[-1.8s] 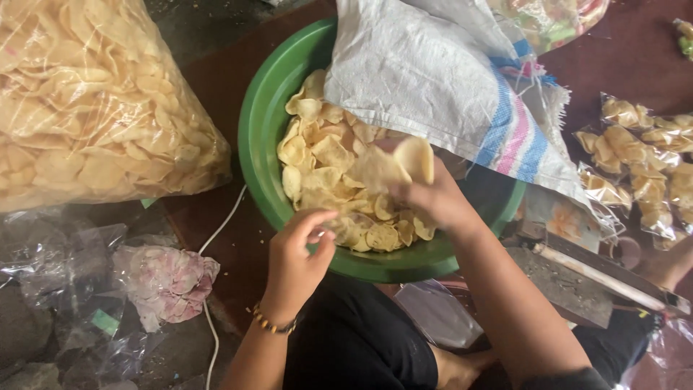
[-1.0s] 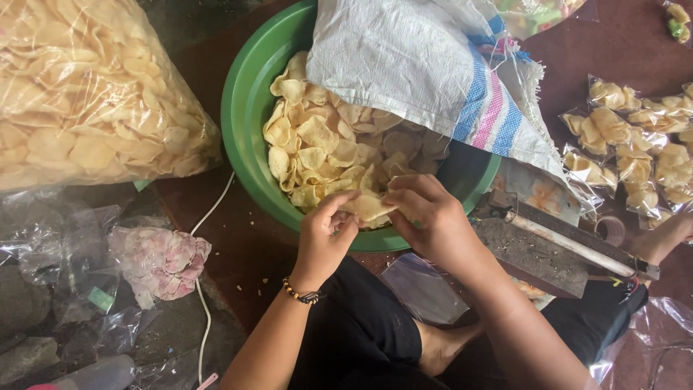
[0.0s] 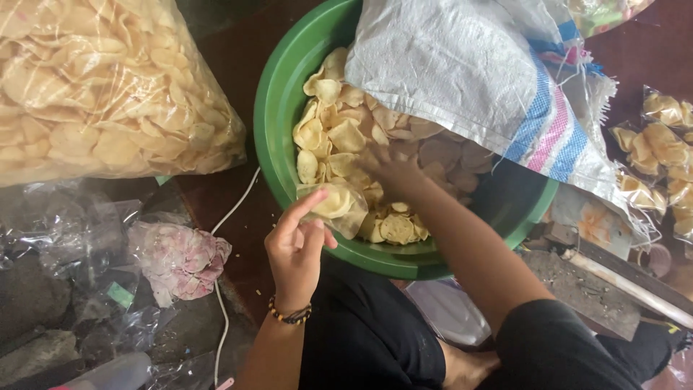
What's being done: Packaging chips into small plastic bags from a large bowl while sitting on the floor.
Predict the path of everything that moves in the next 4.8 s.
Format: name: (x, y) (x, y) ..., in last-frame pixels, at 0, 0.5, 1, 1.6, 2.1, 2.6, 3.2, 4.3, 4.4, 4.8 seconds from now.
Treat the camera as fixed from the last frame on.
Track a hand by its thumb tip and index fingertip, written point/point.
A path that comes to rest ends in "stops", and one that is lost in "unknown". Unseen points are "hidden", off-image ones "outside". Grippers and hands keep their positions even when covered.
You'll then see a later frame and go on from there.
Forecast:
small clear plastic bag: (334, 208) (335, 205) (388, 226) (414, 245) (398, 237) (365, 179) (375, 226) (404, 310) (404, 306) (381, 318)
handful of yellow chips: (334, 203) (335, 202) hidden hidden hidden hidden (377, 268) (399, 335) (399, 329) hidden
handful of yellow chips: hidden (376, 155) (391, 208) (418, 242) (398, 233) (362, 177) (376, 209) (411, 292) (411, 288) hidden
pale yellow chip: hidden hidden hidden hidden hidden hidden hidden (402, 262) (394, 263) (380, 277)
left hand: (318, 223)/(320, 189) (333, 223)/(337, 188) (389, 239)/(390, 200) (397, 255)/(413, 210) (383, 245)/(398, 203) (366, 207)/(342, 161) (387, 260)/(366, 197) (395, 274)/(403, 252) (391, 271)/(403, 255) (381, 280)/(397, 252)
right hand: (381, 203)/(355, 158) (394, 163)/(393, 159) (407, 212)/(401, 215) (462, 248)/(439, 245) (420, 257)/(408, 236) (407, 170)/(394, 161) (420, 166)/(427, 162) (416, 290)/(412, 266) (412, 275)/(406, 270) (395, 265)/(416, 266)

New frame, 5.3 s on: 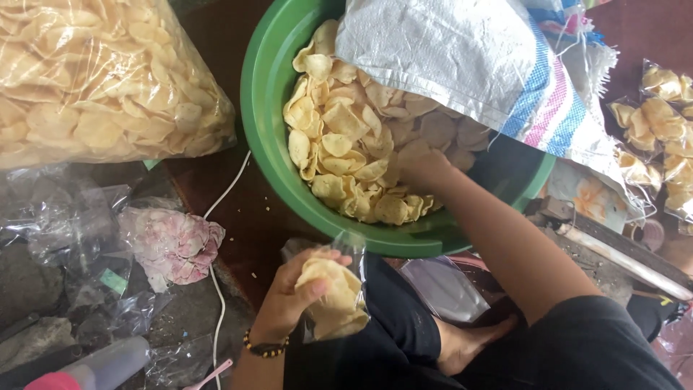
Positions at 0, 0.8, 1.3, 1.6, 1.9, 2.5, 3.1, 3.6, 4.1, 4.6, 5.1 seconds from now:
small clear plastic bag: (334, 290) (349, 265) (400, 302) (447, 347) (483, 334) (552, 340) (588, 304) (553, 286) (562, 299) (592, 381) (549, 376)
pale yellow chip: (328, 280) (347, 260) hidden hidden hidden hidden hidden hidden hidden hidden hidden
pale yellow chip: hidden (394, 173) (403, 278) hidden hidden hidden hidden hidden hidden hidden hidden
left hand: (326, 287)/(335, 255) (355, 278)/(345, 235) (403, 289)/(406, 242) (456, 300)/(468, 282) (498, 311)/(496, 280) (525, 300)/(529, 302) (580, 268)/(579, 272) (546, 232)/(545, 234) (566, 249)/(561, 249) (578, 346)/(586, 340) outside/(561, 347)
right hand: (414, 185)/(409, 172) (412, 182)/(408, 171) (433, 290)/(420, 268) (474, 303)/(467, 293) (530, 313)/(528, 284) (599, 337)/(601, 334) (637, 294)/(634, 289) (615, 264)/(609, 267) (624, 279)/(617, 281) (659, 365)/(645, 361) outside/(544, 372)

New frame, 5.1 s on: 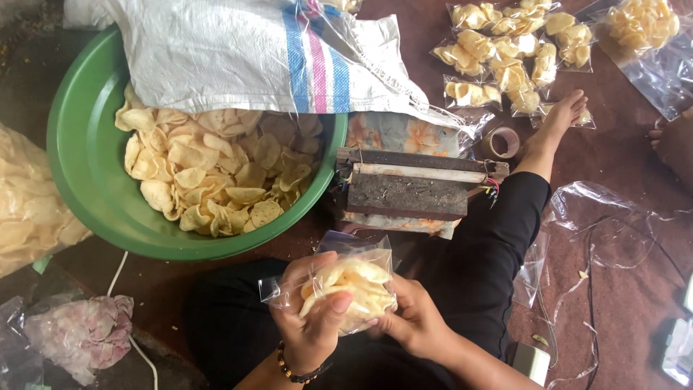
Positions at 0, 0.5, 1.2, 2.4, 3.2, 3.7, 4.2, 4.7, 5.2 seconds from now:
small clear plastic bag: (341, 287) (536, 36) hidden hidden hidden hidden hidden hidden hidden
small clear plastic bag: hidden hidden (355, 255) (143, 297) (137, 210) (214, 210) (233, 212) (231, 206) (217, 216)
handful of yellow chips: hidden hidden hidden hidden hidden (253, 194) (249, 193) (234, 193) (206, 204)
left hand: (346, 296)/(327, 259) (351, 273)/(347, 250) (356, 283)/(355, 247) (89, 321)/(88, 306) (87, 227)/(95, 204) (200, 205)/(197, 184) (234, 224)/(218, 182) (231, 210)/(220, 182) (210, 212)/(206, 182)
right hand: (368, 320)/(358, 288) (472, 240)/(440, 191) (374, 272)/(372, 268) (214, 230)/(210, 211) (253, 236)/(241, 230) (249, 189)/(237, 180) (239, 181)/(244, 175) (237, 144)/(228, 168) (211, 213)/(189, 188)

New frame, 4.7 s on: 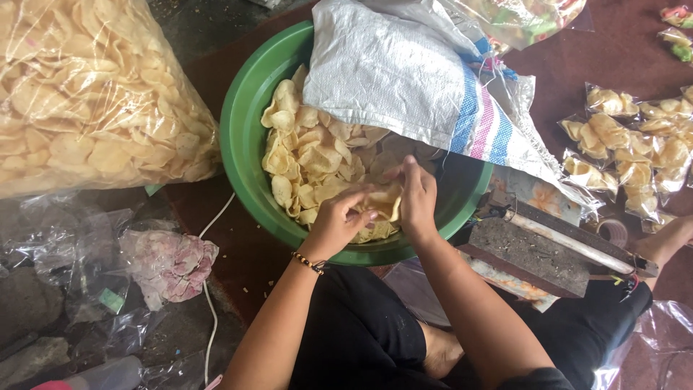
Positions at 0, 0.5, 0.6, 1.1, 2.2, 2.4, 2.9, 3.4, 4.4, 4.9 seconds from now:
small clear plastic bag: (377, 212) (367, 218) (366, 216) (354, 212) (345, 187) (366, 197) (390, 214) (411, 240) (509, 308) (542, 307)
handful of yellow chips: (383, 202) (371, 206) (368, 208) (352, 222) (350, 205) (364, 209) (380, 227) (406, 260) hidden hidden
large round pale chip: hidden hidden hidden hidden hidden (419, 121) (407, 197) (416, 215) hidden hidden
left hand: (376, 216)/(373, 186) (353, 210)/(360, 181) (357, 215)/(364, 181) (353, 207)/(360, 169) (360, 202)/(344, 170) (377, 222)/(366, 183) (395, 235)/(394, 195) (405, 225)/(404, 224) (491, 266)/(491, 268) (515, 292)/(532, 277)
right hand: (409, 160)/(384, 176) (371, 216)/(362, 187) (376, 213)/(369, 193) (372, 226)/(364, 205) (402, 178)/(402, 171) (423, 129)/(423, 121) (421, 182)/(405, 177) (441, 203)/(424, 201) (558, 295)/(560, 307) (570, 330)/(581, 319)

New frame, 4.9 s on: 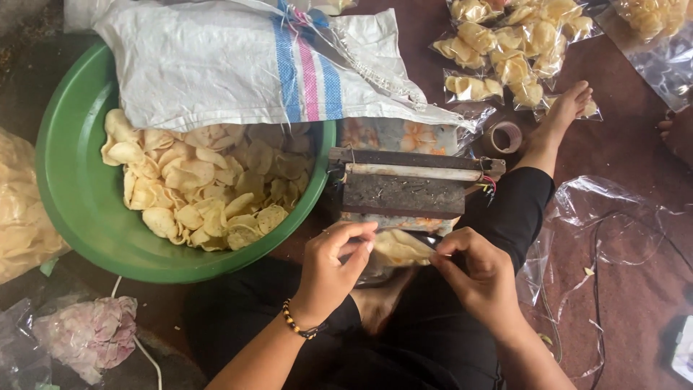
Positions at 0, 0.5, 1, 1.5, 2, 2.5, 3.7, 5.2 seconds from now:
small clear plastic bag: (398, 249) (402, 221) (401, 216) (400, 227) (385, 287) hidden hidden hidden
small clear plastic bag: hidden hidden hidden hidden hidden hidden (354, 273) (139, 320)
stack of empty clear plastic bags: (374, 273) (374, 273) (374, 273) (374, 273) (374, 273) (374, 273) (370, 284) (399, 277)
left hand: (368, 246)/(375, 226) (378, 181)/(377, 183) (375, 174)/(375, 176) (381, 193)/(383, 194) (346, 266)/(347, 260) (395, 341)/(383, 345) (341, 286)/(336, 252) (95, 351)/(94, 329)
right hand: (437, 260)/(438, 247) (439, 183)/(436, 185) (437, 175)/(435, 180) (440, 195)/(440, 192) (452, 252)/(446, 255) (390, 351)/(377, 347) (372, 278)/(368, 238) (231, 219)/(189, 188)

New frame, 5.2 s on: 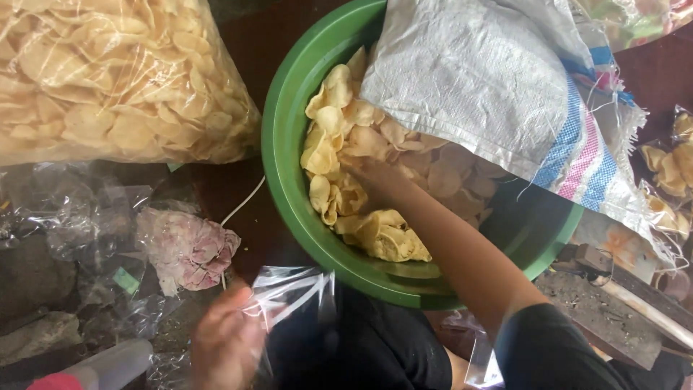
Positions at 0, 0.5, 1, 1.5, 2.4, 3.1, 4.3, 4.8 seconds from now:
small clear plastic bag: (295, 309) (347, 198) (351, 215) (420, 266) (424, 261) (437, 258) (390, 215) (377, 212)
handful of yellow chips: hidden hidden (432, 188) (472, 253) (461, 254) (466, 247) (388, 207) (374, 206)
left hand: (251, 325)/(245, 292) (318, 193)/(315, 176) (326, 199)/(329, 185) (417, 245)/(417, 261) (417, 261)/(430, 231) (421, 247)/(430, 219) (376, 230)/(379, 185) (369, 227)/(374, 184)
right hand: (365, 216)/(342, 165) (356, 226)/(353, 195) (420, 208)/(414, 169) (452, 288)/(462, 229) (446, 279)/(452, 246) (459, 266)/(457, 243) (408, 250)/(396, 226) (401, 263)/(387, 236)

